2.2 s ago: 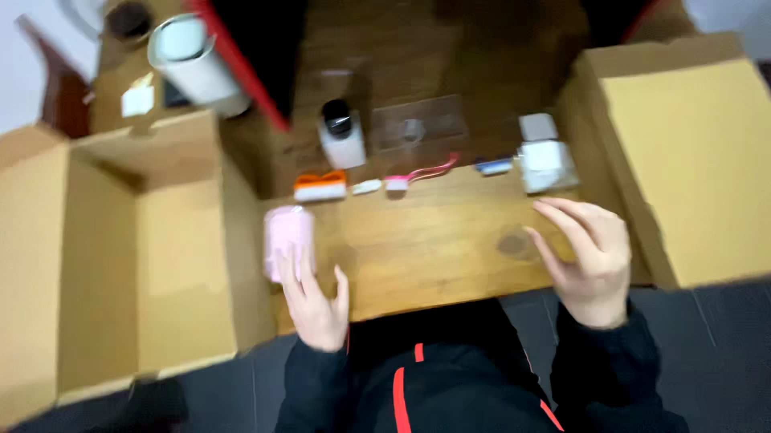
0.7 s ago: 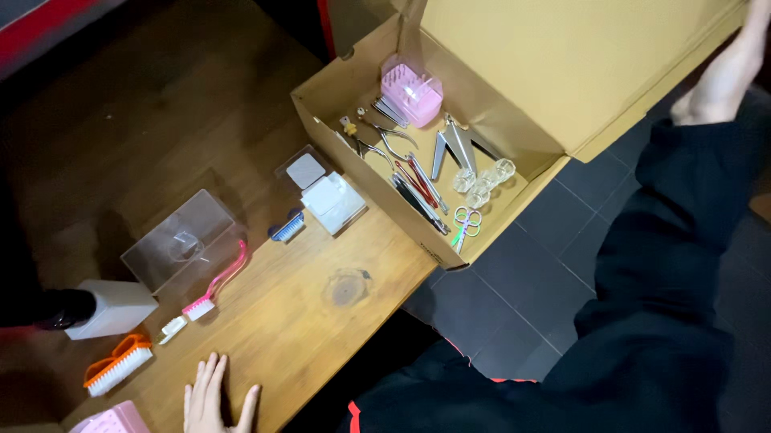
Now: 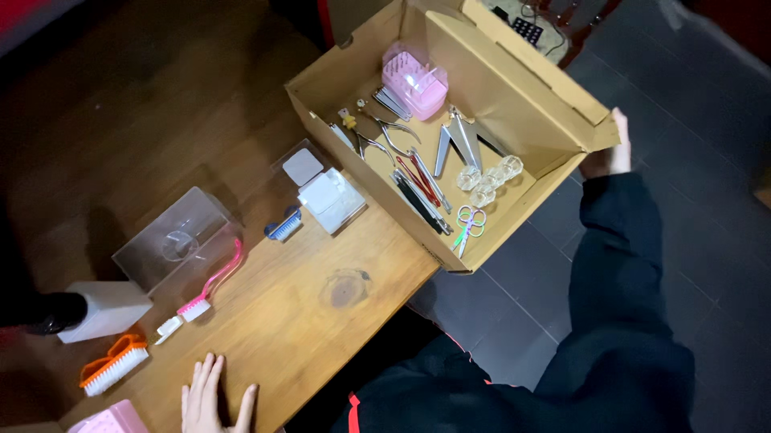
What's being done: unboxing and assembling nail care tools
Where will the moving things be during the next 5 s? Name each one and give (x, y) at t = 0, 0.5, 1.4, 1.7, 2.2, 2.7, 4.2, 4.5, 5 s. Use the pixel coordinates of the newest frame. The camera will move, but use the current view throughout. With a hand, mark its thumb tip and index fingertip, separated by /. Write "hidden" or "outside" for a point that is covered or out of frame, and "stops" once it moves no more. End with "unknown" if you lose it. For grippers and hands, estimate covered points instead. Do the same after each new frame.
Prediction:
silver cuticle nipper: (364, 140) (364, 140) (364, 140) (364, 140) (365, 139) (368, 132) (304, 335) (300, 332) (296, 331)
cuticle nipper with brown bear cap: (384, 125) (384, 125) (384, 125) (374, 116) (373, 133) (376, 123) (327, 317) (342, 266) (332, 268)
yellow and white bear tip cap: (348, 119) (348, 119) (348, 119) (348, 119) (349, 120) (354, 105) (278, 322) (268, 311) (273, 307)
left hand: (254, 387)/(221, 360) (254, 391)/(221, 359) (254, 392)/(220, 361) (255, 391)/(221, 360) (256, 390)/(220, 361) (252, 388)/(219, 360) (302, 322)/(291, 296) (284, 315)/(284, 296) (288, 313)/(292, 298)
right hand: (615, 107)/(584, 100) (618, 117)/(577, 110) (376, 133)/(384, 114) (379, 145)/(390, 119) (374, 152)/(386, 129) (376, 137)/(386, 129) (327, 329)/(334, 329) (335, 278)/(333, 269) (328, 273)/(322, 253)

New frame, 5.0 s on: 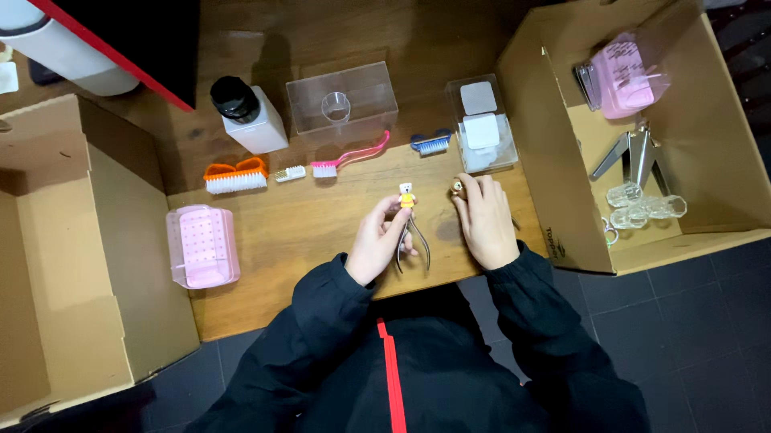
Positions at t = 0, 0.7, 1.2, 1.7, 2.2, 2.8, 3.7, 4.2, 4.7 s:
silver cuticle nipper: (410, 229) (403, 248) (379, 265) (328, 296) (335, 236) (326, 195) (333, 203) stops
cuticle nipper with brown bear cap: (463, 195) (478, 210) stops
yellow and white bear tip cap: (407, 196) (435, 214) (412, 226) (467, 227) (404, 201) (393, 197) stops
small blue nail brush: (431, 143) (431, 143) (431, 143) (431, 143) (431, 143) (433, 145) (355, 201) (376, 177) (360, 187)
left hand: (408, 210)/(413, 200) (418, 228)/(418, 212) (396, 241)/(406, 247) (346, 296)/(331, 316) (346, 239)/(354, 240) (327, 200)/(342, 175) (345, 210)/(348, 195) (346, 217)/(345, 205) (348, 220)/(346, 206)
right hand: (455, 197)/(459, 178) (420, 212)/(416, 212) (400, 228)/(404, 235) (462, 245)/(464, 251) (406, 209)/(402, 194) (438, 155)/(436, 142) (359, 202)/(360, 196) (374, 182)/(384, 180) (362, 196)/(369, 192)

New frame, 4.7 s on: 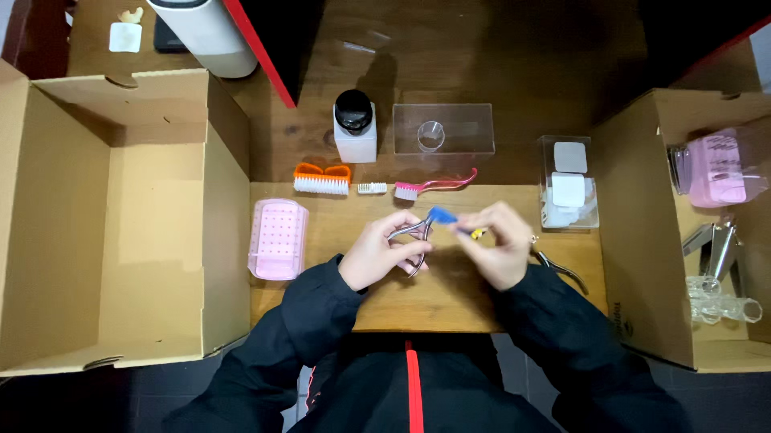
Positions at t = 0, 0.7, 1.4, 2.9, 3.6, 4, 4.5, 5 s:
silver cuticle nipper: (420, 232) (423, 234) (422, 234) (408, 221) (418, 241) stops
small blue nail brush: (446, 218) (471, 202) (461, 214) (507, 181) (463, 208) (455, 220) (465, 205) (458, 207)
left hand: (431, 248)/(429, 233) (431, 250)/(430, 235) (431, 251)/(430, 236) (409, 226)/(426, 208) (436, 265)/(426, 249) stops
right hand: (451, 228)/(461, 226) (468, 217)/(484, 219) (461, 224)/(482, 226) (503, 193)/(520, 208) (460, 225)/(478, 230) (461, 228)/(484, 227) (464, 218)/(486, 223) (461, 224)/(483, 225)

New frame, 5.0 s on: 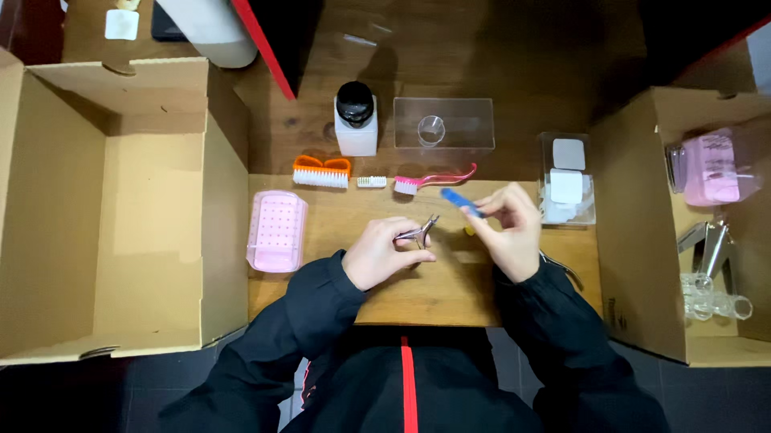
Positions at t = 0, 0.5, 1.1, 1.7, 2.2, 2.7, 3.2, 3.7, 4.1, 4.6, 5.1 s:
silver cuticle nipper: (419, 235) (421, 236) (423, 235) (423, 236) (421, 234) (421, 233) (423, 237) (421, 203) (409, 195) (409, 196) (417, 201)
small blue nail brush: (459, 201) (452, 208) (465, 200) (451, 220) (449, 223) (443, 230) (436, 236) (475, 200) (466, 204) (435, 208) (452, 212)
left hand: (436, 260)/(425, 247) (437, 264)/(427, 250) (438, 262)/(428, 248) (438, 260)/(428, 246) (436, 258)/(425, 246) (435, 257)/(427, 243) (437, 260)/(430, 246) (416, 213)/(430, 197) (400, 197)/(419, 180) (405, 199)/(424, 179) (409, 205)/(426, 186)
right hand: (462, 218)/(483, 219) (458, 220)/(478, 219) (466, 215)/(486, 216) (461, 221)/(483, 221) (459, 225)/(479, 222) (454, 227)/(474, 225) (449, 232)/(467, 231) (479, 208)/(492, 211) (471, 214)/(485, 214) (441, 219)/(455, 221) (459, 222)/(475, 223)

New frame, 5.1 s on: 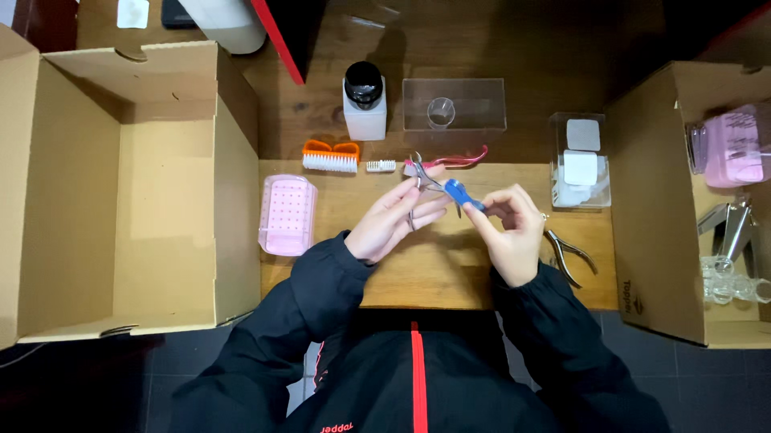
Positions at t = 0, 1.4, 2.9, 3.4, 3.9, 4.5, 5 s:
silver cuticle nipper: (425, 184) (417, 203) (417, 214) (417, 216) (420, 217) (431, 208) (435, 215)
small blue nail brush: (461, 195) (436, 244) (420, 244) (433, 212) (444, 199) (480, 197) (468, 180)
left hand: (417, 188)/(435, 169) (415, 192)/(428, 182) (422, 193)/(418, 203) (421, 194)/(417, 203) (423, 195)/(419, 204) (437, 210)/(438, 202) (440, 220)/(440, 217)
right hand: (468, 205)/(484, 205) (441, 251)/(455, 248) (426, 250)/(443, 250) (439, 218)/(457, 222) (446, 212)/(464, 213) (477, 212)/(494, 215) (468, 193)/(484, 200)

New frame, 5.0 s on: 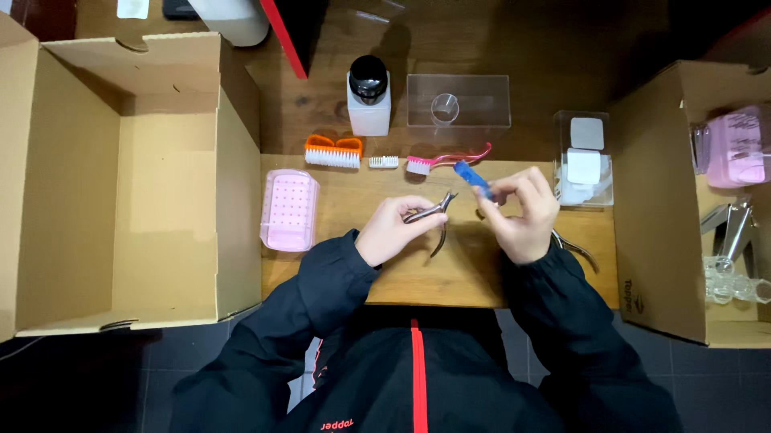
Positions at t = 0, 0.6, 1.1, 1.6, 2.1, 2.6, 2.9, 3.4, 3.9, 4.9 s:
silver cuticle nipper: (437, 213) (437, 211) (434, 208) (436, 210) (437, 211) (438, 208) (439, 209) (437, 208) (428, 184) (429, 187)
small blue nail brush: (472, 178) (473, 177) (456, 194) (453, 200) (465, 192) (461, 200) (475, 205) (475, 218) (450, 192) (458, 190)
left hand: (443, 219)/(443, 215) (442, 217)/(442, 214) (440, 216)/(440, 212) (441, 217)/(439, 213) (442, 219)/(441, 215) (435, 210)/(439, 206) (433, 209)/(435, 205) (435, 208)/(432, 209) (422, 184)/(433, 177) (417, 180)/(434, 167)
right hand: (471, 192)/(488, 199) (471, 191)/(488, 195) (461, 202)/(478, 203) (465, 200)/(481, 202) (474, 194)/(493, 197) (474, 210)/(484, 203) (484, 216)/(493, 210) (484, 229)/(491, 223) (460, 202)/(471, 187) (461, 200)/(473, 190)

